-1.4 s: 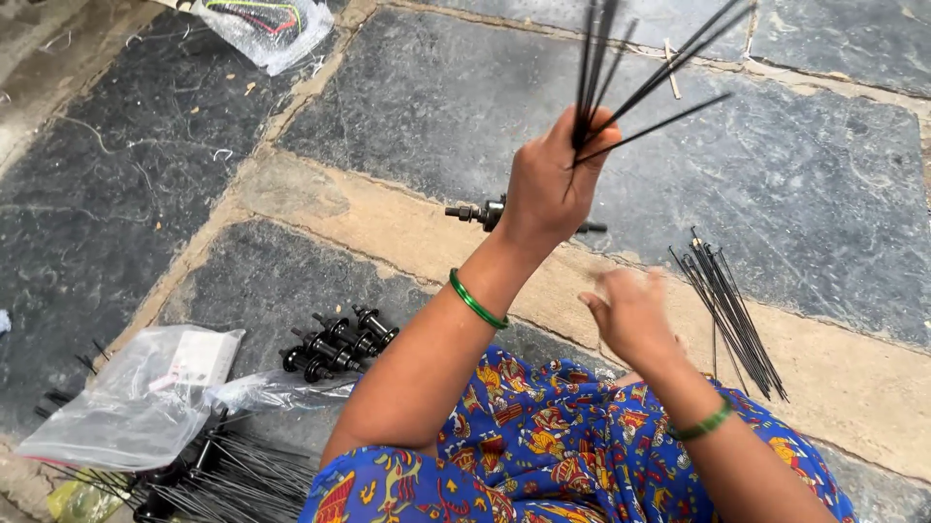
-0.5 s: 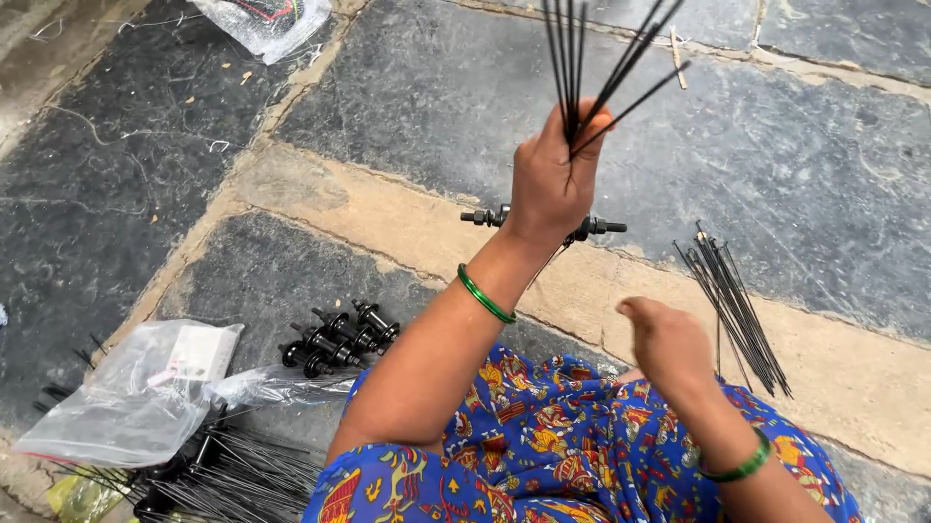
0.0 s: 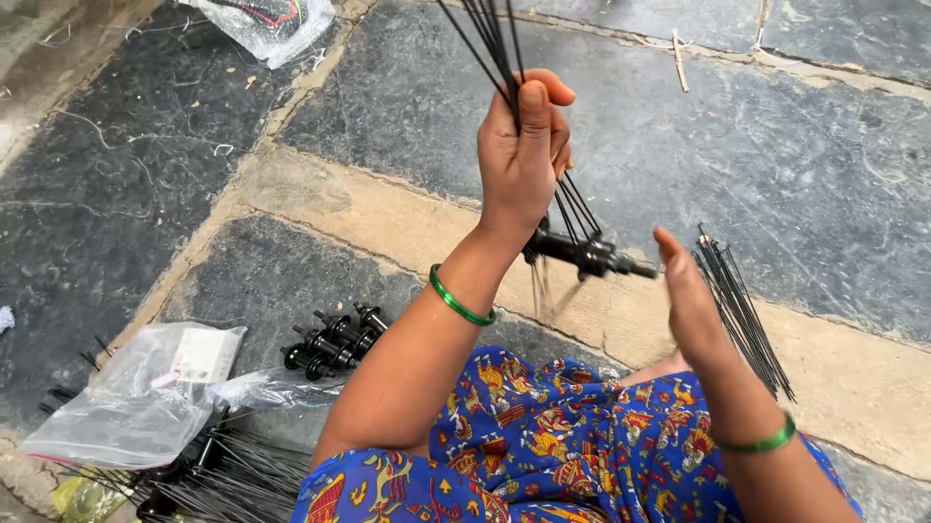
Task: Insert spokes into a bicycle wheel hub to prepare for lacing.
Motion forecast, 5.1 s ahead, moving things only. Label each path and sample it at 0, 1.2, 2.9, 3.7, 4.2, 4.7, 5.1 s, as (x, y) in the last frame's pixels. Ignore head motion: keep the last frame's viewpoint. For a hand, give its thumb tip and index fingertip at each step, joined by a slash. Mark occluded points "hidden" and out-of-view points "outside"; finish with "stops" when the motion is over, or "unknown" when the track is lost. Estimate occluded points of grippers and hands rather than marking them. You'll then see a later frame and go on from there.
black wheel hub with spokes: (567, 250) (513, 259) (541, 243) stops
small bunch of black spokes: hidden hidden (767, 293) (684, 323) (652, 296) (611, 296) (663, 311)
left hand: (535, 96)/(565, 103) (316, 228)/(349, 210) (381, 215)/(411, 208) (387, 213)/(419, 207) (391, 213)/(423, 209) (386, 212)/(419, 207) (375, 212)/(408, 207)
right hand: (673, 257)/(654, 232) (610, 335)/(618, 343) (807, 297)/(803, 301) (651, 315)/(648, 303) (592, 301)/(593, 288) (581, 298)/(573, 293) (632, 300)/(629, 291)

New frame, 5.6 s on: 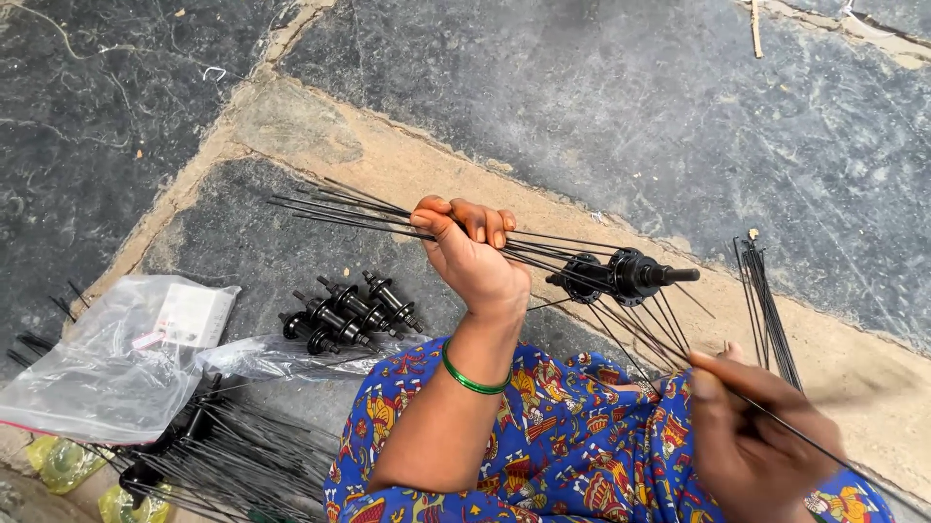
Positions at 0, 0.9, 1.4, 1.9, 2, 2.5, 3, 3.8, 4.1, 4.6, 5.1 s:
black wheel hub with spokes: (610, 276) (613, 283) (604, 275) (600, 284) (597, 278) (587, 265) (580, 258) (592, 266) (588, 266) (571, 266) (569, 270)
small bunch of black spokes: (742, 395) (715, 377) (735, 247) (840, 365) (826, 395) (773, 390) (739, 371) (742, 383) (750, 365) (766, 334) (780, 303)
left hand: (411, 220)/(450, 210) (415, 222)/(454, 213) (398, 216)/(436, 207) (395, 212)/(434, 203) (389, 210)/(427, 202) (355, 227)/(398, 213) (361, 222)/(402, 210) (372, 221)/(414, 208) (376, 211)/(415, 204) (368, 205)/(404, 200) (371, 200)/(405, 198)
right hand: (697, 362)/(697, 344) (605, 320)/(609, 305) (742, 304)/(705, 272) (909, 422)/(923, 398) (879, 416)/(896, 401) (731, 372)/(760, 370) (681, 355)/(698, 345) (682, 358)/(696, 345) (663, 382)/(698, 309) (911, 325)/(868, 312) (797, 303)/(801, 306)

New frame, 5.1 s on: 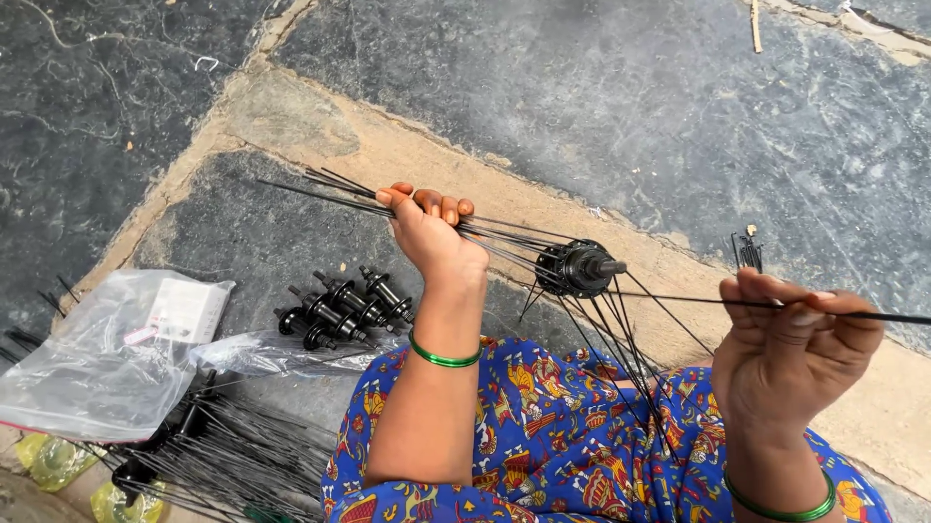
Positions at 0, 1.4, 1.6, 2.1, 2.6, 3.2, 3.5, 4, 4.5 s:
black wheel hub with spokes: (573, 269) (577, 270) (579, 272) (578, 267) (578, 272) (580, 274) (583, 281) (558, 285) (568, 288)
small bunch of black spokes: (786, 307) (789, 324) (788, 325) (838, 356) (790, 348) (775, 350) hidden hidden hidden
left hand: (375, 193)/(409, 191) (376, 195)/(412, 193) (379, 194)/(414, 192) (381, 193)/(412, 190) (381, 192)/(414, 189) (382, 194)/(416, 191) (384, 195)/(417, 193) (354, 192)/(390, 189) (367, 191)/(400, 182)
right hand: (802, 307)/(806, 310) (798, 315)/(802, 315) (783, 312)/(789, 313) (782, 346)/(779, 340) (760, 326)/(762, 326) (749, 326)/(749, 323) (642, 349)/(664, 268) (768, 325)/(788, 332) (764, 341)/(775, 342)

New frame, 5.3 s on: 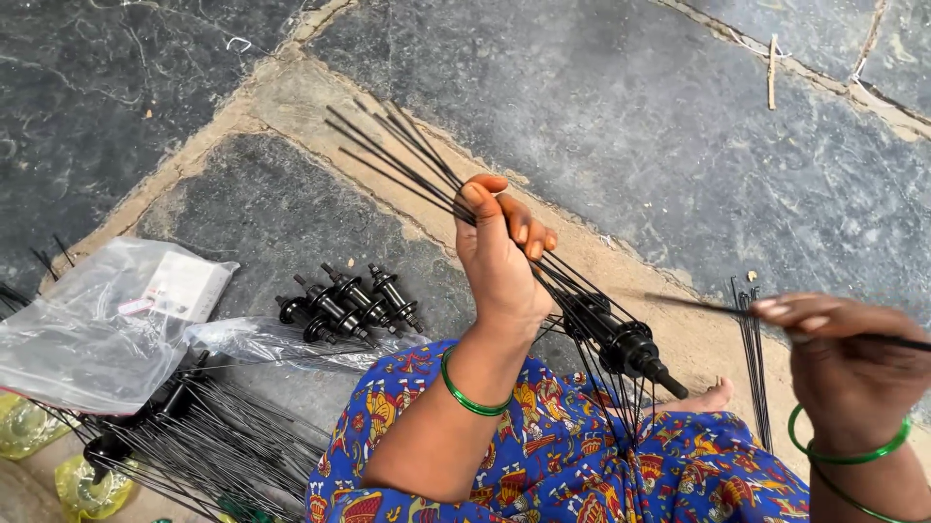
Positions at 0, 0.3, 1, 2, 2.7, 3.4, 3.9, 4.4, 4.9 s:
black wheel hub with spokes: (608, 333) (607, 338) (598, 338) (598, 335) (595, 328) (601, 329) (624, 343) (650, 349) (639, 331)
small bunch of black spokes: (807, 324) (793, 322) (678, 318) (823, 429) (791, 443) (791, 450) (686, 399) (805, 447) (698, 333)
left hand: (469, 192)/(502, 189) (473, 189)/(507, 186) (468, 186)/(501, 185) (443, 181)/(475, 185) (438, 180)/(468, 182) (440, 178)/(471, 182) (459, 200)/(493, 202) (472, 213)/(510, 214) (455, 209)/(486, 206)
right hand: (812, 320)/(823, 324) (745, 318)/(756, 326) (649, 315)/(635, 309) (843, 433)/(849, 448) (762, 413)/(773, 421) (764, 413)/(773, 429) (712, 390)/(687, 359) (757, 394)/(760, 396) (731, 366)/(786, 283)

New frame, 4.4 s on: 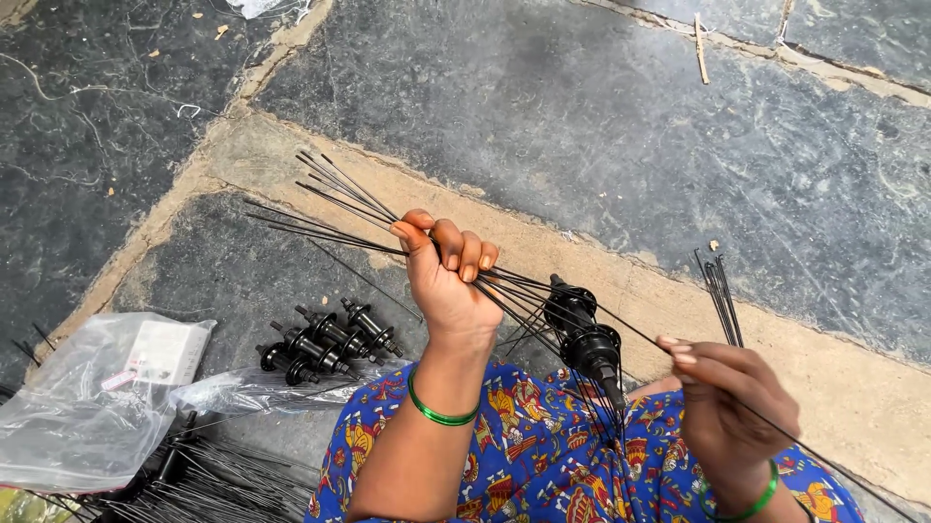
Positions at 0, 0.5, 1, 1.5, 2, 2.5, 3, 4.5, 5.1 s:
black wheel hub with spokes: (582, 331) (574, 315) (566, 302) (572, 323) (582, 317) (584, 322) (586, 333) (577, 323) (557, 308)
small bunch of black spokes: (735, 400) (620, 307) hidden hidden hidden hidden hidden hidden hidden
small bunch of black spokes: hidden hidden hidden hidden (717, 329) (756, 337) hidden hidden hidden
left hand: (391, 231)/(428, 226) (377, 230)/(410, 222) (370, 232)/(404, 221) (427, 195)/(475, 200) (425, 203)/(476, 187) (423, 205)/(475, 185) (448, 206)/(500, 182) (411, 201)/(457, 176) (360, 203)/(399, 178)
right hand: (687, 356)/(688, 358) (654, 334)/(687, 245) (597, 331)/(614, 301) (631, 358)/(633, 325) (701, 349)/(724, 357) (772, 321)/(770, 326) unknown

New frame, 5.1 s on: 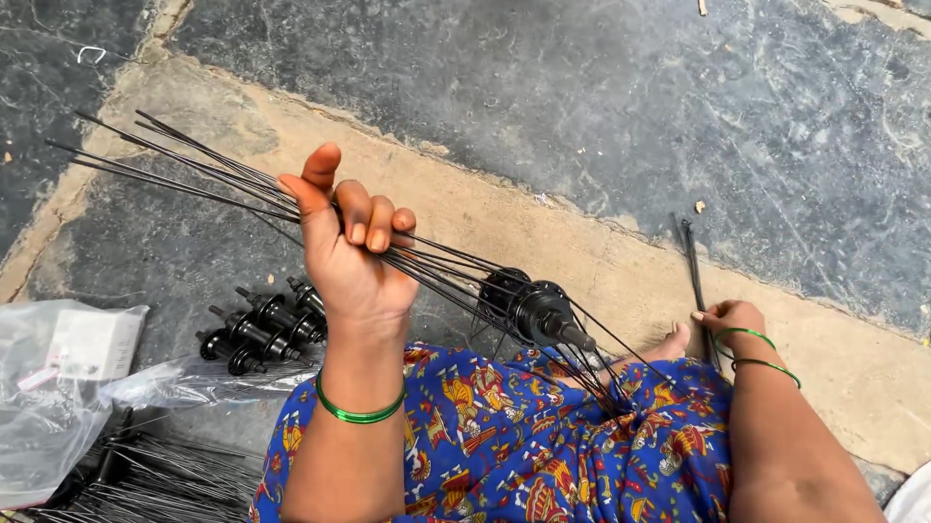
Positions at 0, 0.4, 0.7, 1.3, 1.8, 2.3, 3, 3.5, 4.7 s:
black wheel hub with spokes: (527, 307) (525, 303) (532, 297) (540, 300) (546, 302) (540, 298) (543, 291) stops
small bunch of black spokes: (698, 298) (727, 273) (829, 285) (769, 393) (770, 391) (781, 344) (771, 337) (774, 333) (788, 342)
left hand: (282, 190)/(330, 156) (291, 195)/(344, 160) (289, 203)/(341, 162) (301, 200)/(356, 161) (310, 198)/(365, 160) (307, 190)/(359, 155) (310, 179)/(362, 144) (311, 182)/(363, 150) (311, 183)/(358, 152)
right hand: (691, 317)/(712, 320) (731, 288)/(734, 291) (902, 298)/(884, 292) (750, 392)/(756, 381) (725, 383)/(732, 367) (740, 361)/(747, 343) (755, 338)/(759, 329) (695, 337)/(707, 320) (751, 341)/(765, 341)

